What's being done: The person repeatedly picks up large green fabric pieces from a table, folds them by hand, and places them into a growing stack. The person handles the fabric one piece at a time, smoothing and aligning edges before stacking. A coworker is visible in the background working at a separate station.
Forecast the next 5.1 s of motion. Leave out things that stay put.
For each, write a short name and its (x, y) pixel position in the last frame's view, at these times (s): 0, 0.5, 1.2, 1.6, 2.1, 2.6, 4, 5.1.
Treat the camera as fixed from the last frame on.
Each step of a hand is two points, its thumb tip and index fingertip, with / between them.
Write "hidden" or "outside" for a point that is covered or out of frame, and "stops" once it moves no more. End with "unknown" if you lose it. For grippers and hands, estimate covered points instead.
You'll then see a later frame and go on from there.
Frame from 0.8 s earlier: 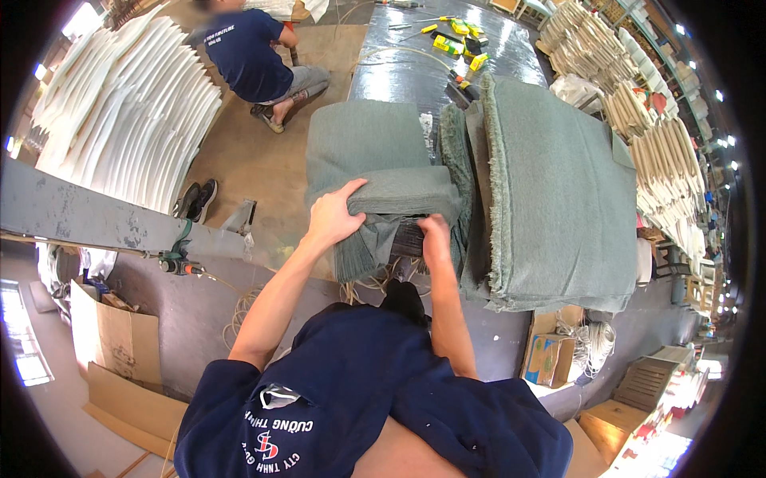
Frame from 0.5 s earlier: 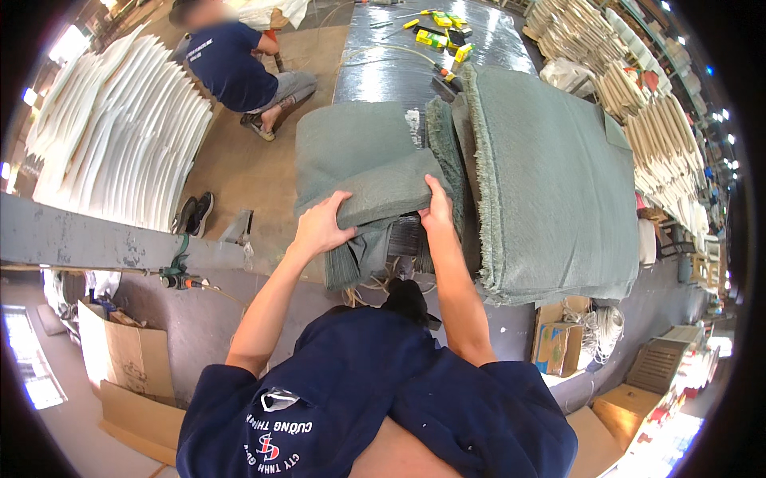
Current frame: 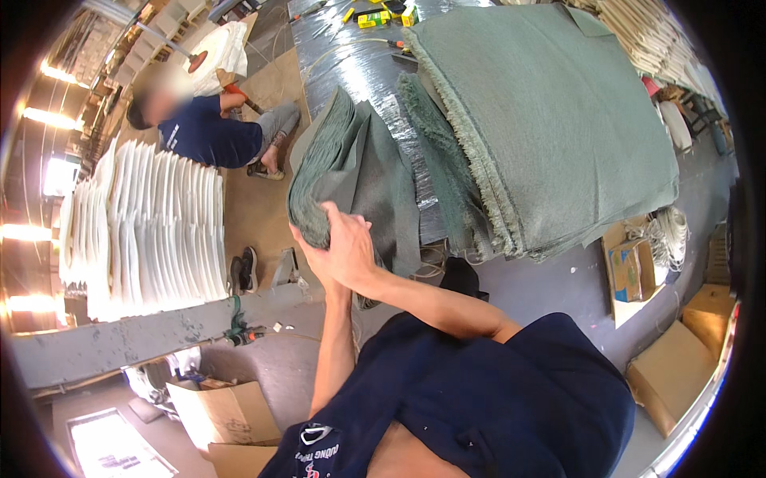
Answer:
bundle of green fabric sheets with a white label: (353, 185) (352, 195) (356, 190) (360, 199) (362, 210) (144, 173) (642, 36) (623, 4)
left hand: (349, 229)/(296, 217) (314, 227)/(275, 220) (312, 184)/(279, 179) (325, 249)/(312, 231) (330, 302)/(317, 295) (108, 439)/(100, 418) unknown
right hand: (301, 234)/(320, 208) (299, 227)/(308, 203) (313, 195)/(310, 181) (397, 155)/(393, 168) (333, 129)/(333, 136) unknown

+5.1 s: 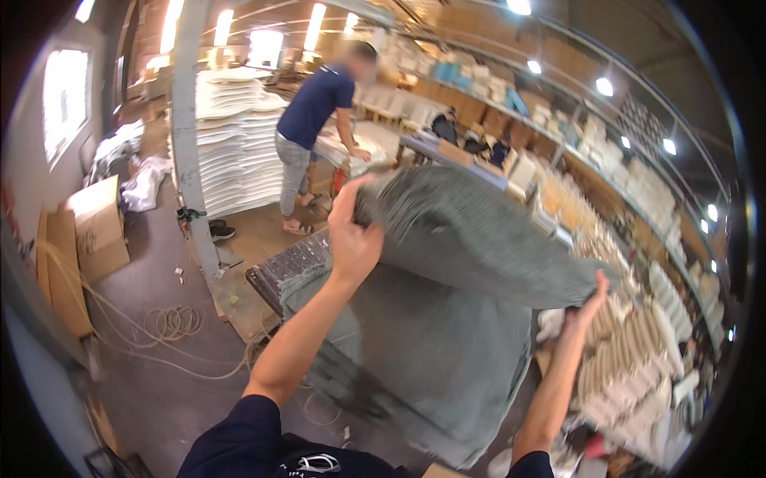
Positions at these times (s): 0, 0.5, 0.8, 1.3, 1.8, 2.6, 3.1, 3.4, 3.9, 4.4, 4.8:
bundle of green fabric sheets with a white label: (473, 237) (544, 231) (505, 150) (445, 278) (424, 325) stops
left hand: (380, 220)/(373, 193) (515, 115)/(481, 92) outside (493, 399)/(511, 394) outside/(257, 476) outside outside outside (545, 434)/(542, 434) (554, 348)/(553, 347) (495, 380)/(491, 381)
right hand: (598, 273)/(590, 265) (675, 190)/(670, 182) (676, 112)/(667, 100) (573, 264)/(563, 262) outside outside outside outside (527, 469)/(520, 472) outside (520, 463)/(514, 463)

